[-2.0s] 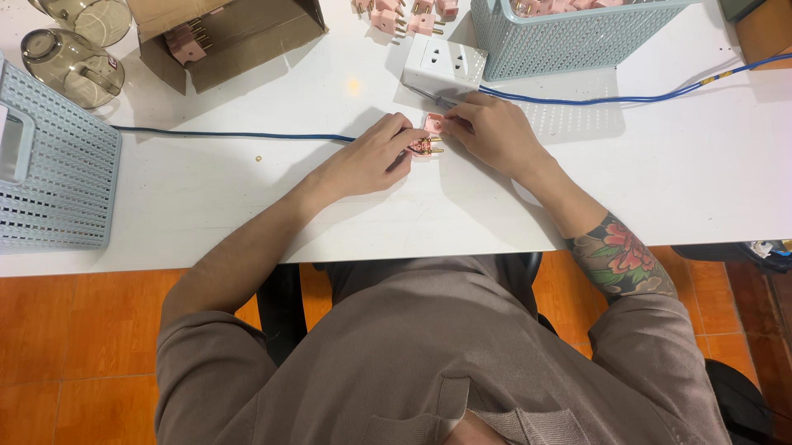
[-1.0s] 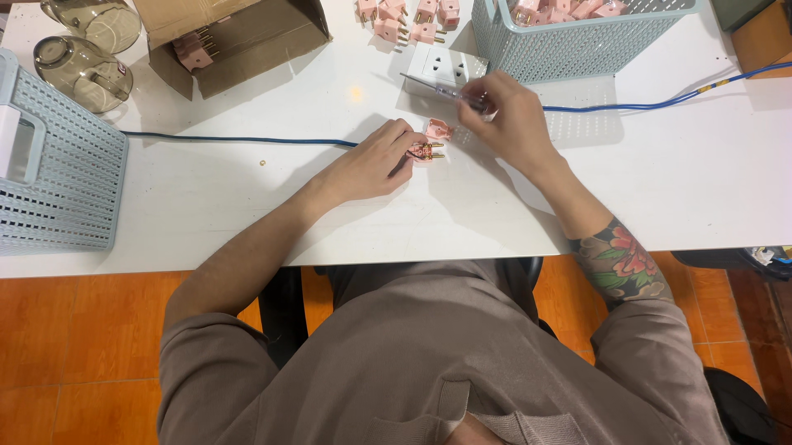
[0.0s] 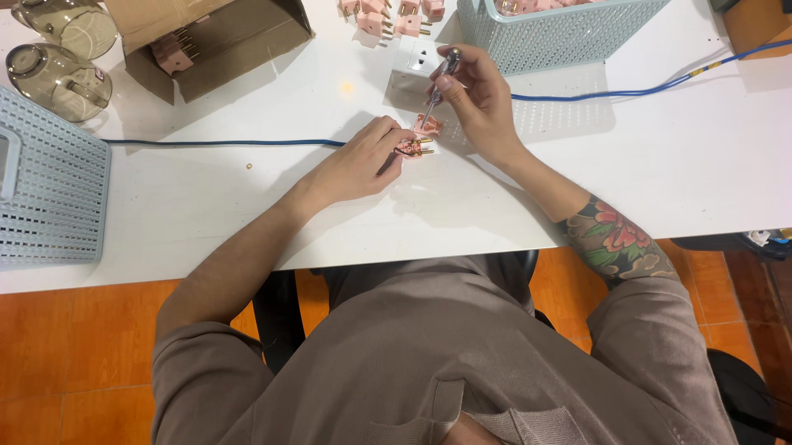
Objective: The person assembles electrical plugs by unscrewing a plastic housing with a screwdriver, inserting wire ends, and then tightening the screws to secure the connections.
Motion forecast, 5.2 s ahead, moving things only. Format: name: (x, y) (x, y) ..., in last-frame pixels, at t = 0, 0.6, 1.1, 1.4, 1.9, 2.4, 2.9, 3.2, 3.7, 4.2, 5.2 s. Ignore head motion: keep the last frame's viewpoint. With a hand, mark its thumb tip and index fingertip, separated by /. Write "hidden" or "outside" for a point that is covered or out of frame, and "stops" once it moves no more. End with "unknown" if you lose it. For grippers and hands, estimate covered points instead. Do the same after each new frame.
clear-handled screwdriver: (438, 89) (435, 95) (432, 99) (428, 103) stops
left hand: (396, 155)/(411, 140) (396, 155)/(415, 136) (396, 155)/(417, 135) (398, 155)/(416, 134) (399, 156)/(412, 137) (398, 156)/(412, 138) (401, 156)/(411, 140) (412, 160)/(410, 140) stops
right hand: (441, 79)/(441, 53) (437, 86)/(439, 62) (433, 91)/(438, 68) (431, 96)/(434, 73) (425, 103)/(428, 80) (422, 106)/(425, 80) (422, 106)/(424, 81) (422, 107)/(425, 81) (427, 105)/(432, 82) (420, 112)/(426, 88) (429, 103)/(434, 82)

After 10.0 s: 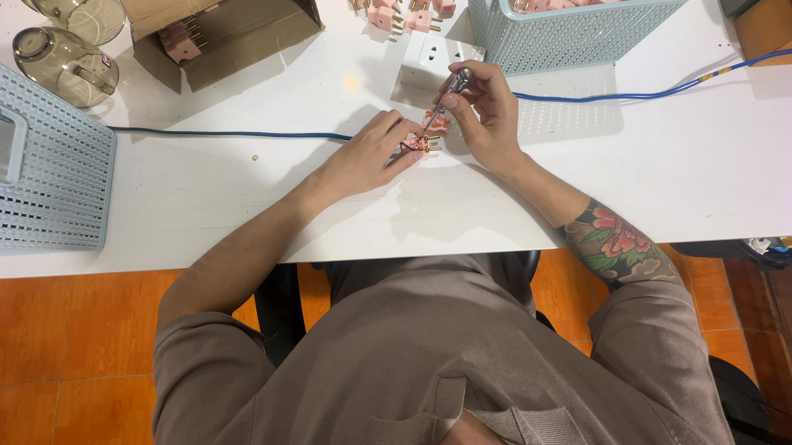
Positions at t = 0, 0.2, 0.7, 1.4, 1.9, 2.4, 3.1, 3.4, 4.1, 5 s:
right hand: (447, 96)/(454, 72) (447, 98)/(453, 76) (441, 101)/(448, 79) (438, 101)/(443, 79) (440, 100)/(442, 78) (437, 105)/(438, 81) (449, 97)/(437, 71) (440, 99)/(434, 73) (432, 104)/(432, 78) (434, 101)/(431, 69)

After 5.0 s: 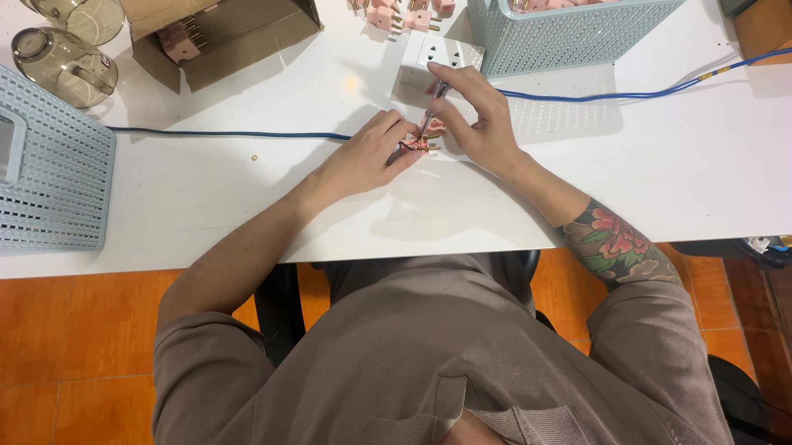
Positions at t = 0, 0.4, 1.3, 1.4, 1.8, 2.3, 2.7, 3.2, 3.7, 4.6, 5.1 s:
right hand: (434, 100)/(431, 69) (429, 99)/(432, 77) (441, 93)/(428, 68) (434, 95)/(427, 75) (431, 97)/(424, 78) (441, 95)/(425, 72) (448, 91)/(431, 68) (441, 89)/(427, 76) (441, 96)/(427, 74) (425, 99)/(430, 75) (437, 94)/(423, 79)

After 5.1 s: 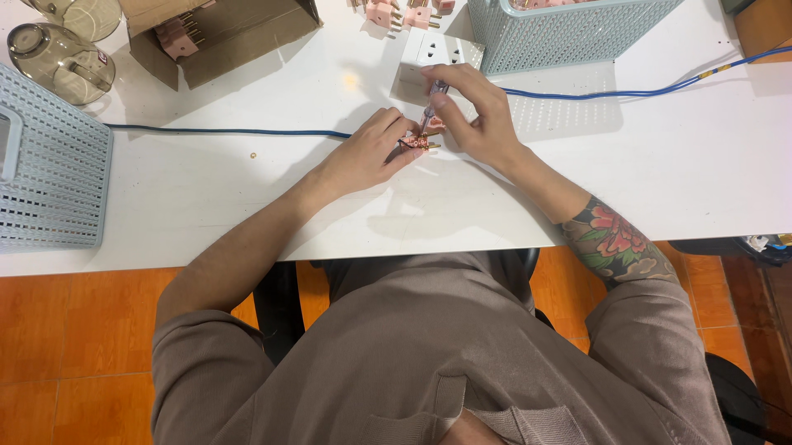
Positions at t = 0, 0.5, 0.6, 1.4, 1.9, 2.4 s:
right hand: (438, 91)/(424, 76) (423, 100)/(428, 76) stops

